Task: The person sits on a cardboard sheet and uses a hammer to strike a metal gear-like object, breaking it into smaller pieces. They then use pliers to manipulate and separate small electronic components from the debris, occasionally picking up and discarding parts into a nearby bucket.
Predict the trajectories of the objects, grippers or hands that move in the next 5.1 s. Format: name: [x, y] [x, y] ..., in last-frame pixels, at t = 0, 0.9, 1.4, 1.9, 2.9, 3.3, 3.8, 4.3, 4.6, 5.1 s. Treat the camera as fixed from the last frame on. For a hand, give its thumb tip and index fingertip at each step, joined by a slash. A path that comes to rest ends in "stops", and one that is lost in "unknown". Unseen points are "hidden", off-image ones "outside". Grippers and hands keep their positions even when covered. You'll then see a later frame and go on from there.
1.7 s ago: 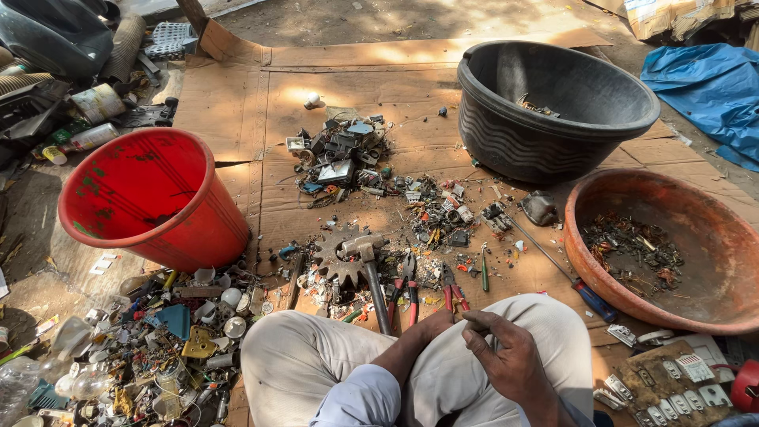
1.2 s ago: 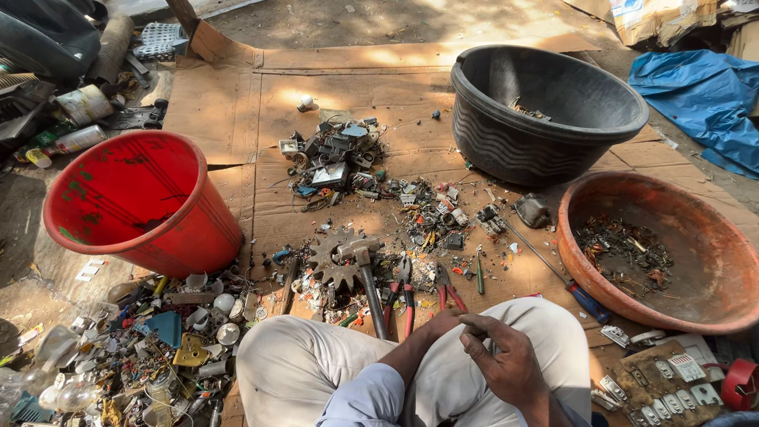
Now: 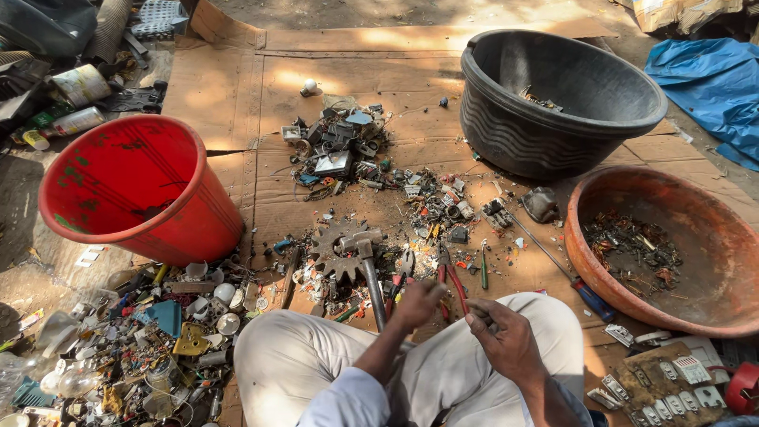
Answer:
small dark electronic component: hidden [441, 226] [411, 229] [379, 279] [376, 276] stops
left hand: [443, 286]/[442, 294] [327, 243]/[330, 241] [341, 252]/[343, 247] [368, 280]/[372, 273] [370, 278]/[373, 274] [372, 280]/[374, 278] [371, 279]/[373, 276] stops
right hand: [469, 318]/[470, 303] [436, 239]/[440, 234] [414, 231]/[414, 235] [390, 279]/[385, 276] [381, 273]/[377, 276] [383, 275]/[378, 274] [385, 280]/[380, 269] [390, 278]/[383, 269] [387, 276]/[381, 267] [381, 273]/[378, 273]

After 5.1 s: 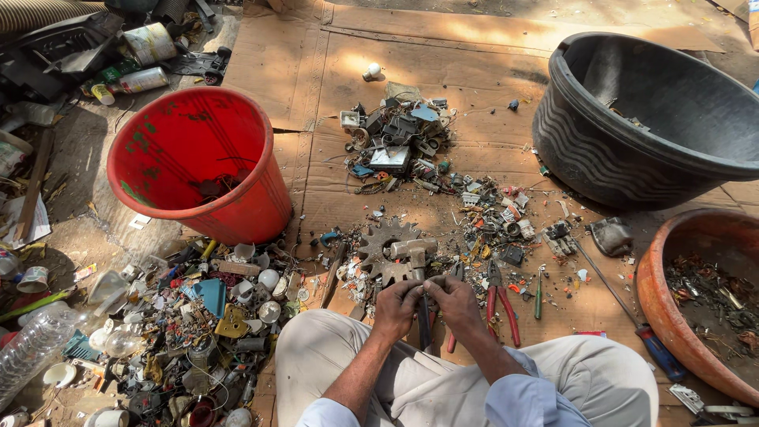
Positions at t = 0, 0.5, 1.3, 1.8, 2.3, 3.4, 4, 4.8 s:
left hand: [420, 288]/[422, 283] [417, 287]/[413, 290] [412, 277]/[410, 287] [414, 280]/[417, 283] [403, 277]/[412, 275] [417, 283]/[418, 273] stops

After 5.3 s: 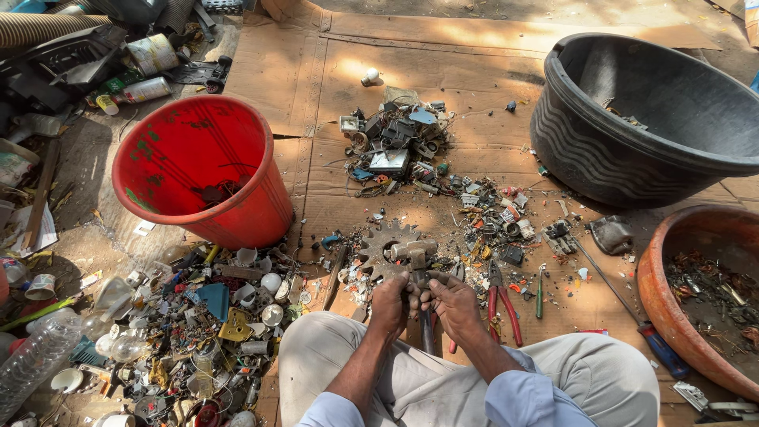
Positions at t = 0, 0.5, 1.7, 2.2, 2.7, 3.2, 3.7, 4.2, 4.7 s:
left hand: [401, 273]/[409, 287] [413, 282]/[421, 280] [415, 283]/[420, 285] [419, 286]/[421, 288] [411, 286]/[413, 290] [408, 280]/[407, 295] [412, 278]/[407, 297] stops
right hand: [433, 282]/[427, 276] [429, 283]/[421, 276] [423, 287]/[420, 275] [430, 288]/[426, 278] [423, 291]/[418, 282] [420, 295]/[414, 279] [425, 292]/[416, 281] [425, 285]/[422, 277] [434, 279]/[427, 274]

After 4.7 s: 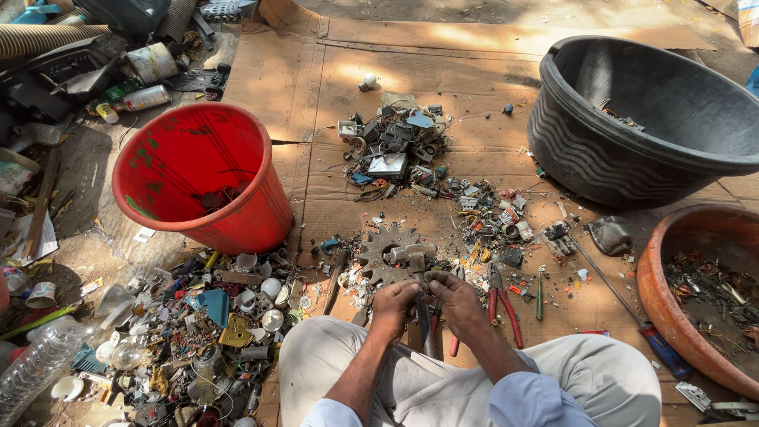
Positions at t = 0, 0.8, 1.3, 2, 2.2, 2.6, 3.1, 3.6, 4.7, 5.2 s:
small dark electronic component: [425, 286] [420, 294] [417, 290] [418, 296] [423, 303] [422, 307] [420, 311] hidden [413, 317] [432, 307]
left hand: [416, 286]/[421, 285] [414, 286]/[417, 298] [411, 281]/[420, 298] [412, 285]/[410, 304] [420, 295]/[417, 315] [406, 288]/[408, 307] [416, 307]/[417, 324] [413, 305]/[413, 324] [387, 298]/[398, 302] [394, 300]/[438, 301]
right hand: [434, 283]/[428, 278] [423, 295]/[416, 286] [422, 293]/[420, 289] [424, 300]/[420, 293] [431, 300]/[423, 295] [439, 318]/[430, 304] [431, 325]/[426, 306] [436, 321]/[431, 310] [430, 323]/[426, 311] [451, 296]/[426, 298]

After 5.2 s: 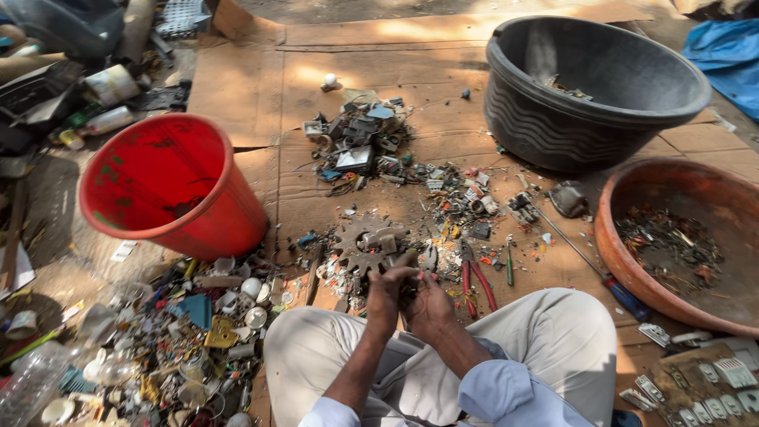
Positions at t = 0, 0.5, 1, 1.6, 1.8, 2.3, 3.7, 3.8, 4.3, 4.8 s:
small cylindrical metal component: hidden hidden hidden [479, 203] [476, 205] [431, 236] [367, 263] stops
left hand: [371, 276]/[413, 273] [333, 266]/[353, 271] [357, 259]/[365, 266] [371, 256]/[372, 258] [375, 257]/[375, 257] [397, 258]/[401, 252] [361, 274]/[359, 278] stops
right hand: [427, 271]/[404, 275] [634, 234]/[596, 225] outside/[756, 270] [480, 212]/[475, 205] [477, 216]/[478, 214] [438, 242]/[435, 236] [399, 269]/[398, 275] [396, 275]/[398, 279] [389, 282]/[396, 264] [398, 275]/[404, 257]

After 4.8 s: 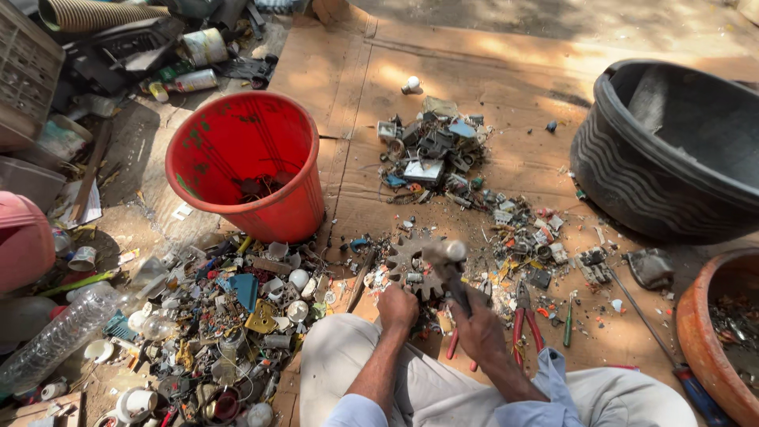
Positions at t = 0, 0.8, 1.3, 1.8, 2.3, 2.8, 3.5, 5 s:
metal hammer with dark handle: [455, 286] [435, 293] [457, 296] [463, 307] [463, 307] [463, 307] [463, 307] [451, 295]
small cylindrical metal component: [414, 278] [414, 275] [414, 274] [435, 280] [440, 286] [438, 293] [439, 290] [416, 286]
left hand: [408, 289]/[403, 295] [405, 289]/[402, 293] [407, 282]/[405, 286] [426, 286]/[427, 279] [438, 291]/[431, 273] [435, 291]/[439, 290] [434, 298]/[434, 286] [408, 288]/[400, 293]
right hand: [449, 302]/[459, 284] [436, 312]/[446, 294] [447, 301]/[448, 303] [456, 290]/[459, 279] [447, 293]/[444, 285] [444, 296]/[442, 290] [448, 293]/[446, 282] [449, 310]/[458, 287]

